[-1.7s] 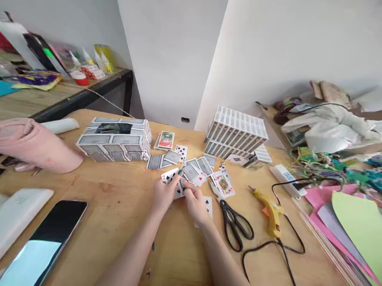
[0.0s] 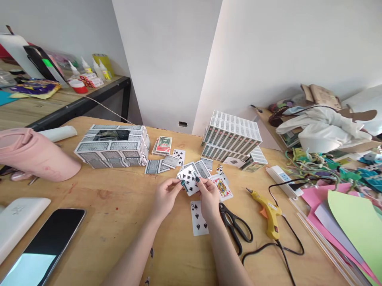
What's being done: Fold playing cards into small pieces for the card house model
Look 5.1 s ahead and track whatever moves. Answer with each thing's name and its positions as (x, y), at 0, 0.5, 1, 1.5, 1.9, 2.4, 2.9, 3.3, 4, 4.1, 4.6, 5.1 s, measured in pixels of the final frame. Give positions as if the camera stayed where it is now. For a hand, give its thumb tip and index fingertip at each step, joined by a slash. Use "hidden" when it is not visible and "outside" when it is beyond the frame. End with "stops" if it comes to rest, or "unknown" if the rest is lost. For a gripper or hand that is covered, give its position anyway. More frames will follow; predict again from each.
folded eight of spades playing card: (189, 180) (188, 190) (186, 188) (185, 186) (185, 185) (185, 192) (188, 191) (188, 193) (183, 192) stops
left hand: (184, 184)/(184, 184) (183, 185)/(186, 182) (182, 186)/(187, 184) (180, 185)/(184, 184) (180, 185)/(184, 184) (184, 187)/(185, 190) (183, 191)/(187, 187) (182, 194)/(188, 186) (181, 181)/(180, 184) (182, 183)/(182, 186) (182, 184)/(182, 187) (183, 180)/(182, 182)
right hand: (200, 180)/(196, 181) (193, 183)/(192, 181) (193, 185)/(188, 182) (191, 188)/(186, 184) (191, 189)/(186, 183) (191, 189)/(190, 190) (196, 187)/(192, 187) (197, 186)/(193, 186) (189, 188)/(186, 189) (188, 189)/(186, 192) (189, 192)/(184, 194) (187, 189)/(183, 189)

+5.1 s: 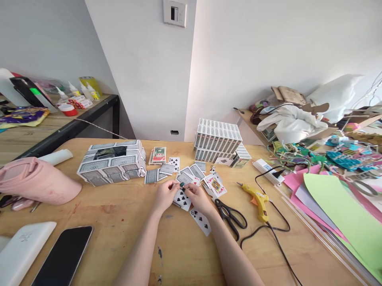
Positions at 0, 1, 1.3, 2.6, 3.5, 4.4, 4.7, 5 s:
folded eight of spades playing card: (182, 198) (184, 184) (184, 186) (183, 184) (183, 191) (184, 197) (184, 196) (181, 197)
left hand: (181, 184)/(181, 186) (176, 184)/(176, 174) (177, 185)/(177, 175) (177, 185)/(177, 173) (178, 186)/(179, 185) (177, 189)/(179, 188) stops
right hand: (185, 192)/(182, 192) (191, 186)/(191, 173) (190, 185)/(190, 174) (190, 187)/(191, 172) (190, 186)/(192, 181) (189, 189)/(189, 189) (188, 189)/(189, 188) (190, 183)/(188, 187)

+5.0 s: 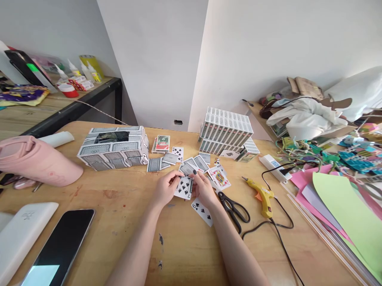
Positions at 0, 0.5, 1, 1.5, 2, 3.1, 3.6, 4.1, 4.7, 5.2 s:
folded eight of spades playing card: (184, 188) (180, 193) (179, 190) (180, 192) (180, 193) (181, 183) (185, 180) (185, 179) (185, 179) (182, 184)
left hand: (179, 179)/(184, 179) (179, 182)/(184, 180) (183, 176)/(183, 179) (183, 176)/(184, 182) (184, 179)/(186, 182) (175, 180)/(177, 179) (180, 185)/(185, 181) (178, 186)/(184, 182) (177, 184)/(181, 180) (173, 179)/(175, 178)
right hand: (194, 174)/(191, 177) (189, 185)/(182, 189) (185, 182)/(178, 183) (184, 183)/(179, 186) (184, 183)/(184, 191) (187, 181)/(185, 180) (190, 178)/(189, 178) (191, 177)/(190, 178) (192, 178)/(189, 177) (187, 179)/(186, 178)

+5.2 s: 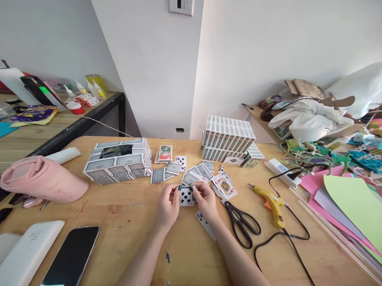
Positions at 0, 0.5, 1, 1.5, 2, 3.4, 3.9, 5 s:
left hand: (178, 190)/(180, 189) (175, 188)/(177, 186) (177, 189)/(181, 186) (174, 187)/(176, 185) (180, 193)/(185, 182) (186, 194)/(187, 186) (182, 191)/(181, 186) (182, 188)/(178, 178)
right hand: (192, 190)/(191, 189) (190, 195)/(186, 190) (190, 198)/(185, 196) (188, 195)/(184, 196) (195, 188)/(192, 190) (197, 188)/(193, 189) (191, 191)/(189, 187) (185, 195)/(186, 200)

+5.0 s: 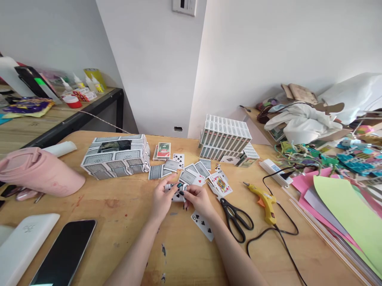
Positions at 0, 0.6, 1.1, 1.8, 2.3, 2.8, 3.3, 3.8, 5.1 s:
folded eight of spades playing card: (177, 192) (181, 183) (180, 184) (182, 183) (182, 191) (182, 192) (180, 192) (184, 191) (184, 197)
left hand: (179, 184)/(176, 175) (184, 187)/(181, 182) (180, 185)/(178, 186) (182, 186)/(178, 182) (176, 184)/(178, 184) (176, 189)/(180, 187) (176, 187)/(178, 185) (179, 188)/(181, 184) (176, 192)/(180, 192)
right hand: (182, 191)/(183, 196) (190, 183)/(191, 191) (188, 185)/(189, 192) (190, 184)/(193, 190) (188, 185)/(184, 186) (188, 185)/(186, 188) (185, 188)/(183, 185) (188, 187)/(187, 186) (188, 190)/(186, 188)

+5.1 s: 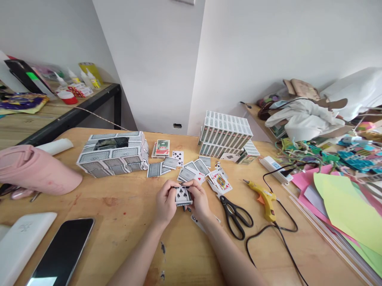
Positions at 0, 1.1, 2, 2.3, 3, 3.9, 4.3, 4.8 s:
folded eight of spades playing card: (183, 195) (180, 191) (181, 194) (181, 194) (178, 193) (188, 187) (184, 187) (182, 187)
left hand: (175, 190)/(179, 190) (180, 183)/(180, 181) (180, 188)/(184, 185) (180, 187)/(183, 186) (176, 182)/(177, 182) (181, 193)/(187, 184) (179, 188)/(181, 182) (175, 186)/(181, 181)
right hand: (187, 188)/(185, 186) (184, 185)/(178, 188) (183, 190)/(183, 197) (185, 193)/(187, 199) (181, 197)/(173, 194) (197, 183)/(191, 177) (189, 187)/(187, 175) (189, 186)/(185, 184)

